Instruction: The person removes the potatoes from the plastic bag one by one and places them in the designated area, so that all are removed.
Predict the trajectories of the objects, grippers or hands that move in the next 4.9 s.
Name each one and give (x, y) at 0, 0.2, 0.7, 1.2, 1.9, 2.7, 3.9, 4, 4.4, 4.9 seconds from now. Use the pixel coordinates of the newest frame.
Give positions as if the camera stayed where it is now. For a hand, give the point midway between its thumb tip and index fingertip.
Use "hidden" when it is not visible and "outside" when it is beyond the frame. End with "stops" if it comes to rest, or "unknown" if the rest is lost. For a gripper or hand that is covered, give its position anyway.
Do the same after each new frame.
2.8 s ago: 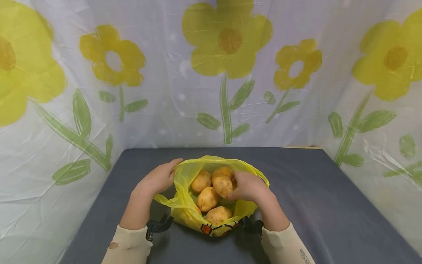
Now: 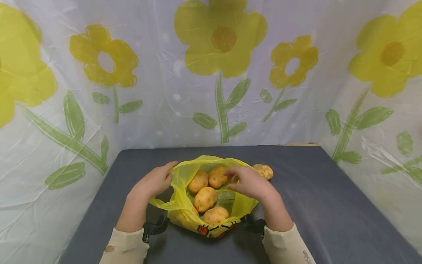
potato: (218, 177) (216, 178) (217, 179) (218, 180) (238, 167) (279, 164) (281, 172) (281, 172) (285, 169) (285, 169)
right hand: (223, 179) (215, 180) (219, 179) (220, 181) (240, 169) (280, 164) (284, 172) (284, 171) (267, 154) (209, 196)

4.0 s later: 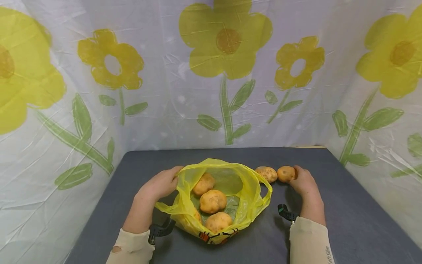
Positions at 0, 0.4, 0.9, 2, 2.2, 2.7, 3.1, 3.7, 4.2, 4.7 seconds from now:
potato: (213, 202) (213, 202) (212, 201) (235, 181) (251, 175) (290, 169) (288, 195) (274, 194) (270, 191) (270, 190)
right hand: (289, 173) (271, 155) (213, 198) (236, 180) (250, 174) (291, 171) (288, 192) (272, 193) (269, 191) (270, 189)

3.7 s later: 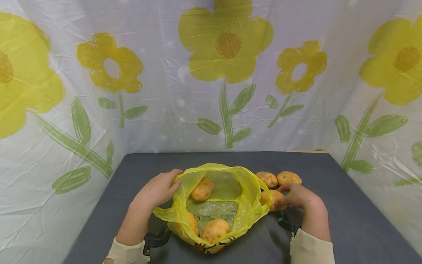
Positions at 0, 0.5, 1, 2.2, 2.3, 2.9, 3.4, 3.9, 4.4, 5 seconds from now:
potato: (216, 230) (216, 230) (216, 230) (216, 230) (216, 230) (211, 228) (228, 198) (268, 180) (290, 180) (297, 194)
right hand: (272, 198) (269, 197) (270, 195) (219, 214) (216, 221) (210, 226) (227, 197) (265, 180) (289, 179) (297, 194)

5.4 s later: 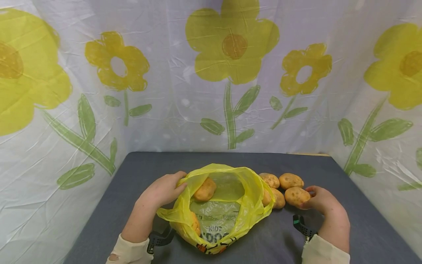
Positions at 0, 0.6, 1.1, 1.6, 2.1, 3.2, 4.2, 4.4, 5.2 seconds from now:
potato: (191, 224) (191, 224) (191, 224) (191, 224) (192, 223) (213, 200) (275, 185) (281, 187) (274, 212)
right hand: (298, 197) (297, 196) (294, 179) (223, 194) (193, 219) (213, 200) (272, 185) (279, 186) (272, 213)

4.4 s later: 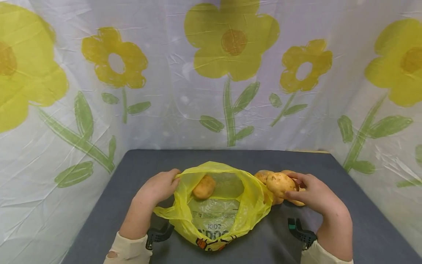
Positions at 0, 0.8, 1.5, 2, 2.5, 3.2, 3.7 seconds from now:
potato: (281, 185) (273, 209) (274, 213) (279, 213) stops
potato: (204, 187) (204, 187) (204, 187) (204, 187) (204, 187) (204, 190) (218, 198)
right hand: (278, 183) (272, 210) (274, 211) (277, 209) unknown

